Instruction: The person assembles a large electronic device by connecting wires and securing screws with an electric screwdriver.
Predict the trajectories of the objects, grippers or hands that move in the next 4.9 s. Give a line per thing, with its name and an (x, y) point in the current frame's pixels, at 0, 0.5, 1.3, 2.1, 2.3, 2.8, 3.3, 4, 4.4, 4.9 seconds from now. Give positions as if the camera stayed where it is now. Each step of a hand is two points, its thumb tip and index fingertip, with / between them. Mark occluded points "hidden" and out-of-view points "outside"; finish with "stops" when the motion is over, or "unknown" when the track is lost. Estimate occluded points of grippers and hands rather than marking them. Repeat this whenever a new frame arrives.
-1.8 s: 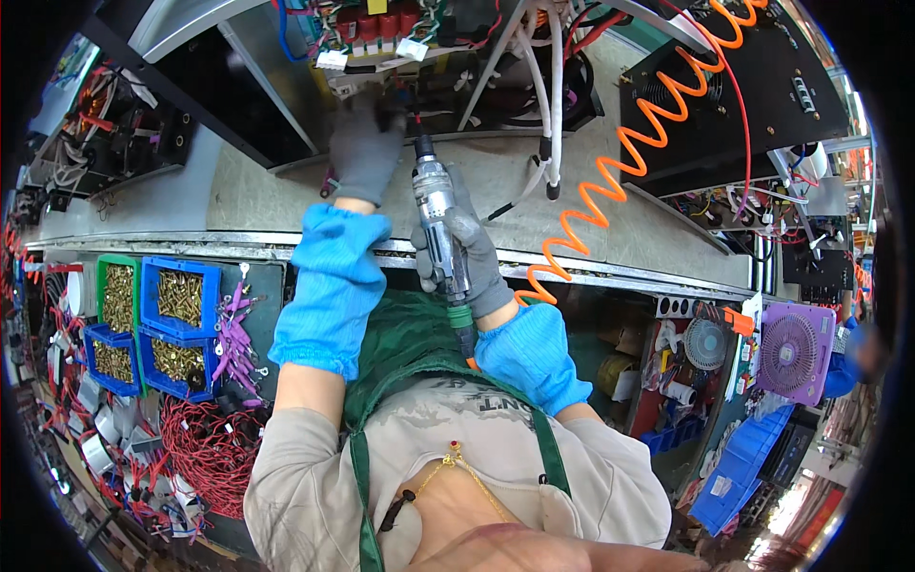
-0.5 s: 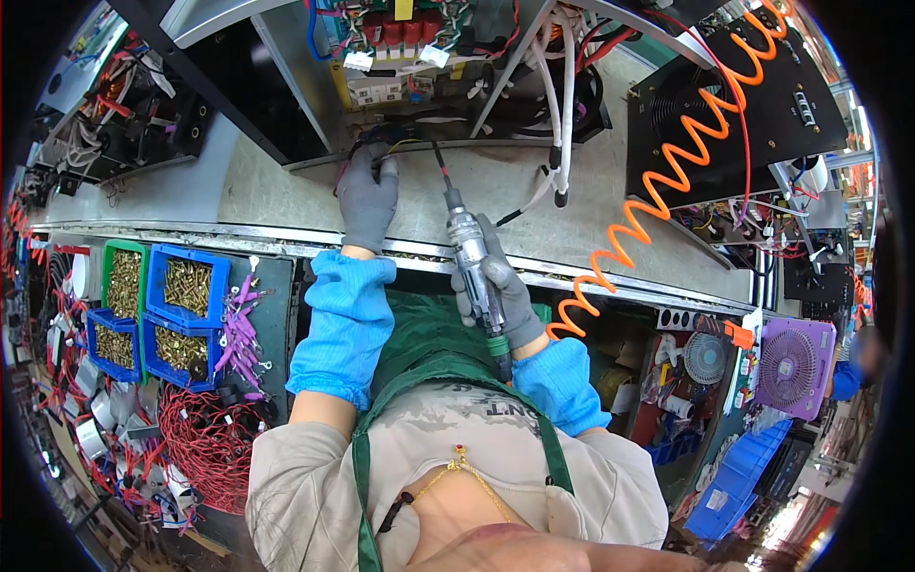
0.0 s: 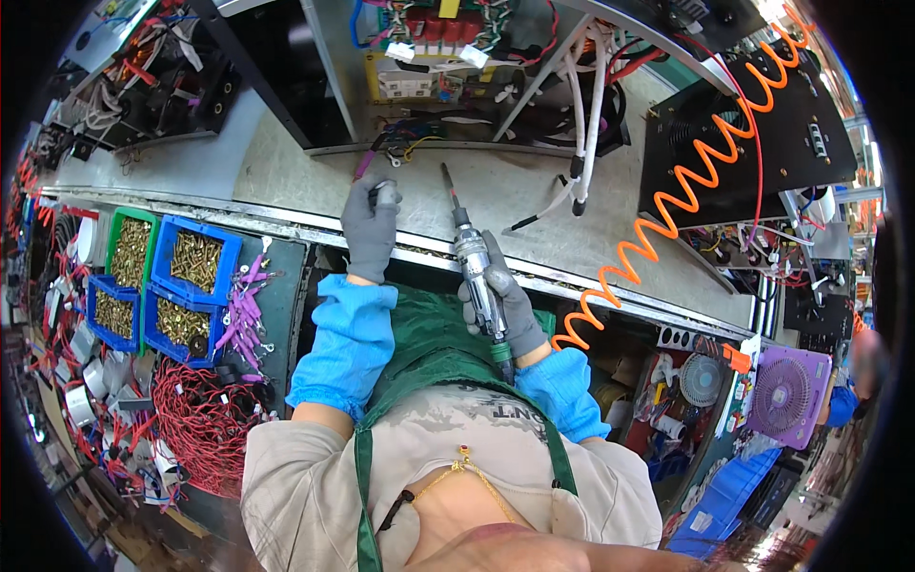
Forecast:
silver powered screwdriver: (478, 272) (475, 273) (478, 279) (493, 216) (496, 228) (496, 228) (496, 228) (496, 228) (496, 228) (487, 214)
orange coiled air hose: (683, 189) (697, 197) (685, 200) (660, 150) (657, 120) (657, 120) (657, 120) (657, 120) (657, 120) (652, 141)
left hand: (390, 191)/(388, 179) (390, 225)/(387, 212) (271, 262)/(264, 260) (273, 243)/(277, 222) (370, 184)/(387, 172) (499, 133)/(489, 106) (509, 103)/(500, 87) (499, 101)/(491, 86) (488, 101)/(492, 93) (469, 151)/(473, 143)
right hand: (494, 272)/(486, 240) (494, 262)/(480, 243) (494, 266)/(480, 246) (502, 199)/(503, 176) (480, 121)/(480, 107) (492, 107)/(495, 99) (497, 109)/(496, 95) (494, 112)/(497, 102) (515, 180)/(505, 153) (521, 224)/(515, 191)

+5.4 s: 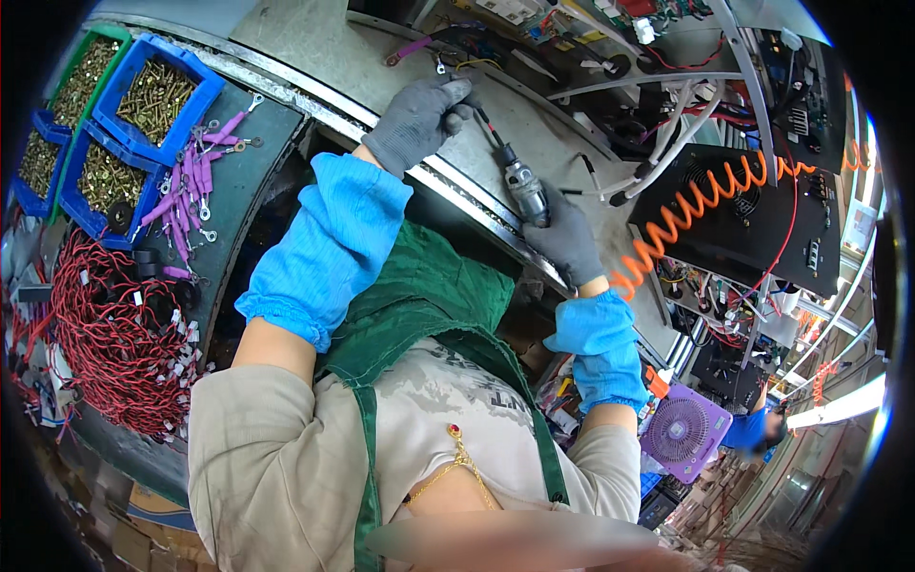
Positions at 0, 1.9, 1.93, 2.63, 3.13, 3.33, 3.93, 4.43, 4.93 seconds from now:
silver powered screwdriver: (526, 193) (533, 191) (533, 192) (518, 187) (549, 204) (558, 212) (547, 196) (536, 163) (518, 155)
orange coiled air hose: (711, 193) (711, 220) (710, 221) (700, 220) (707, 242) (703, 241) (691, 230) (695, 205) (687, 211)
left hand: (460, 78)/(470, 90) (494, 7)/(535, 17) (494, 5)/(541, 18) (486, 33)/(522, 30) (551, 75)/(555, 65) (567, 81)/(565, 71) (538, 153)/(543, 122) (528, 165)/(533, 139) (542, 100)/(545, 89)
right hand: (538, 226)/(546, 177) (551, 216)/(550, 164) (552, 214)/(550, 164) (546, 210)/(539, 166) (575, 247)/(566, 191) (578, 264)/(561, 207) (577, 237)/(563, 187) (597, 180)/(565, 140) (570, 167)/(551, 134)

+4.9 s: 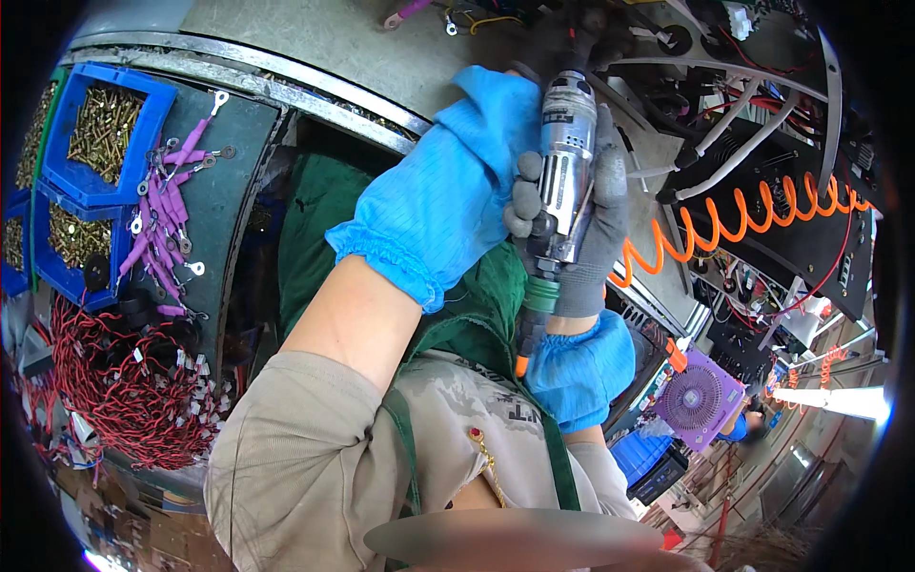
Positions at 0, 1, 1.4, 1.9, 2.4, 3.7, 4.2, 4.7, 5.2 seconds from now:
silver powered screwdriver: (566, 157) (500, 134) (507, 129) (505, 134) (506, 130) (507, 129) (532, 144) (536, 137) (539, 138)
orange coiled air hose: (736, 214) (741, 213) (741, 211) (746, 203) (750, 212) (747, 208) (762, 231) (753, 205) (759, 234)
left hand: (579, 66)/(580, 52) (535, 11)/outside (536, 13)/outside (542, 19)/(533, 3) (490, 56)/(492, 42) (492, 59)/(496, 46) (494, 59)/(494, 45) (495, 60)/(496, 45) (496, 75)/(504, 57)
right hand: (620, 161)/(593, 113) (504, 137)/(537, 96) (500, 134)/(536, 91) (523, 136)/(528, 89) (506, 134)/(541, 89) (492, 136)/(534, 89) (509, 160)/(564, 102) (521, 148)/(569, 95) (564, 135)/(548, 96)

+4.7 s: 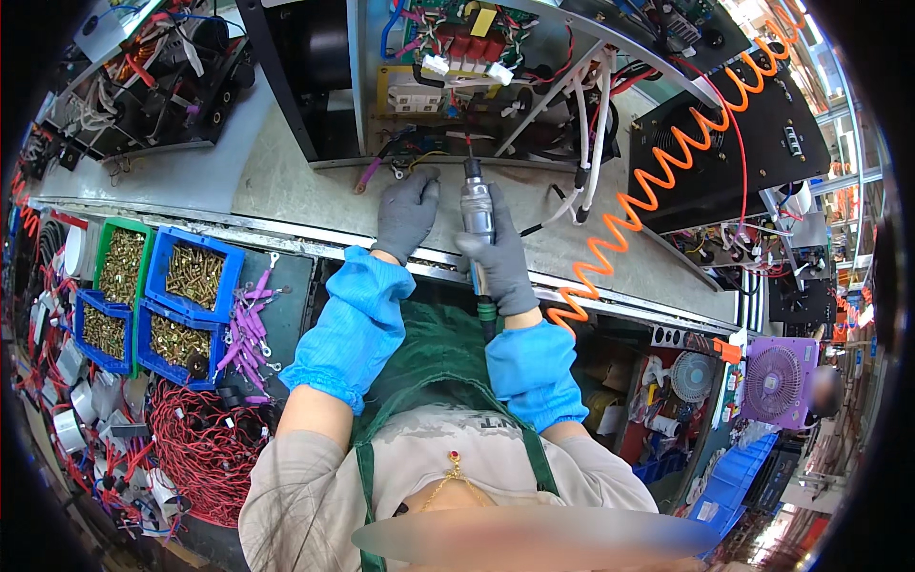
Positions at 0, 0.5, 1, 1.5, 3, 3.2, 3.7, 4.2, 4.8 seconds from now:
silver powered screwdriver: (479, 226) (472, 226) (469, 226) (474, 225) (475, 224) (479, 230) (507, 268) (510, 268) (567, 262)
orange coiled air hose: (665, 169) (676, 187) (662, 160) (677, 173) (677, 167) (674, 167) (719, 193) (711, 185) (713, 175)
left hand: (436, 186)/(435, 174) (443, 196)/(444, 180) (444, 202)/(441, 193) (445, 199)/(445, 188) (445, 200)/(445, 187) (445, 197)/(446, 185) (480, 99)/(484, 117) (481, 109)/(479, 106) (443, 175)/(449, 175)
right hand: (467, 238)/(493, 185) (480, 216)/(469, 196) (464, 218)/(470, 191) (469, 219)/(474, 191) (467, 219)/(471, 198) (483, 225)/(480, 196) (503, 267)/(508, 242) (508, 269)/(507, 242) (574, 282)/(573, 253)

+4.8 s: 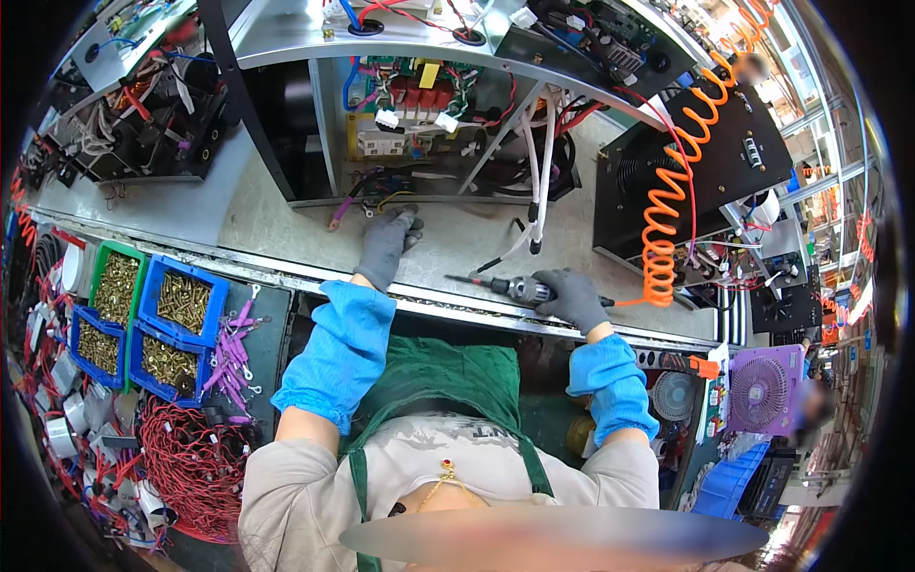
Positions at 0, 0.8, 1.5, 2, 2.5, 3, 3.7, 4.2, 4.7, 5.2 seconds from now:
silver powered screwdriver: (526, 290) (608, 256) stops
white sleeved cable with thin black-tipped lead: (533, 204) (533, 204) (522, 221) (523, 218) (534, 207) (536, 206) (586, 165) (561, 169) (513, 210) (495, 211)
left hand: (407, 213)/(414, 213) (460, 156)/(457, 151) (462, 172)/(458, 154) (504, 262)/(502, 255) (489, 258)/(495, 246) (456, 259)/(461, 259) (446, 151)/(448, 138) (440, 151)/(438, 138) (418, 154)/(417, 143) (402, 162)/(402, 148)
right hand: (538, 309)/(536, 281) (510, 146)/(514, 142) (511, 261)/(514, 243) (558, 254)/(562, 246) (533, 231)/(523, 220) (493, 245)/(486, 237) (528, 169)/(525, 163) (492, 163)/(490, 143) (492, 170)/(498, 157) (478, 175)/(475, 158)

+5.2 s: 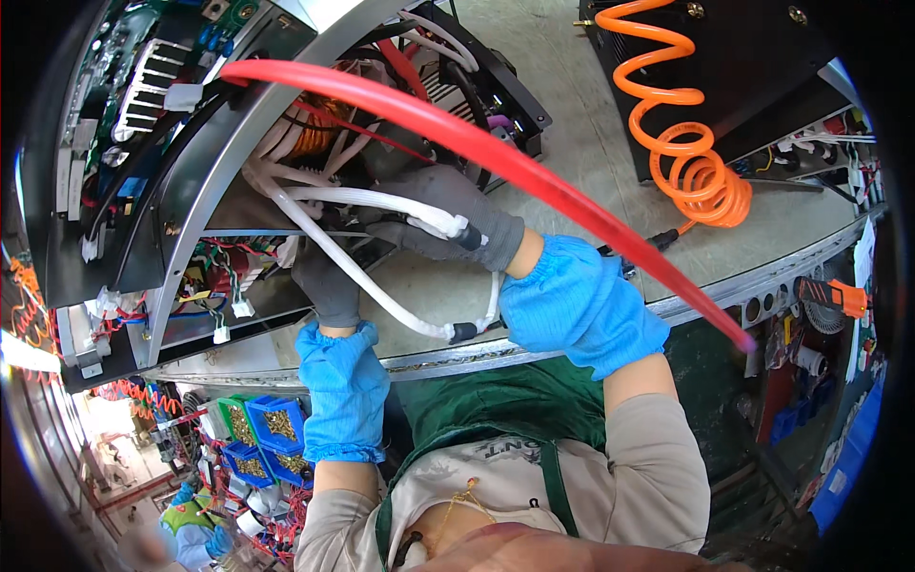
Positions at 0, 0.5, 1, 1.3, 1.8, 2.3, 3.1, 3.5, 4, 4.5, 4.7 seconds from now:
white sleeved cable with thin black-tipped lead: (457, 229) (460, 257) (482, 243) (495, 216) (491, 211) (479, 217) (464, 215) (421, 150) (373, 164) (400, 137) (397, 171)
left hand: (335, 242)/(327, 226) (341, 242)/(333, 226) (342, 229)/(338, 208) (344, 222)/(336, 202) (347, 218)/(339, 200) (343, 222)/(336, 201) (342, 229)/(330, 206) (313, 274)/(307, 270) (316, 283)/(311, 283) (302, 273)/(293, 268) (317, 272)/(312, 272)
right hand: (381, 233)/(363, 217) (337, 210)/(344, 176) (332, 213)/(351, 168) (346, 219)/(331, 180) (352, 216)/(334, 189) (406, 279)/(380, 246) (373, 237)/(361, 179) (396, 208)/(404, 198) (388, 209)/(382, 182) (400, 177)/(398, 156) (394, 205)/(391, 178)

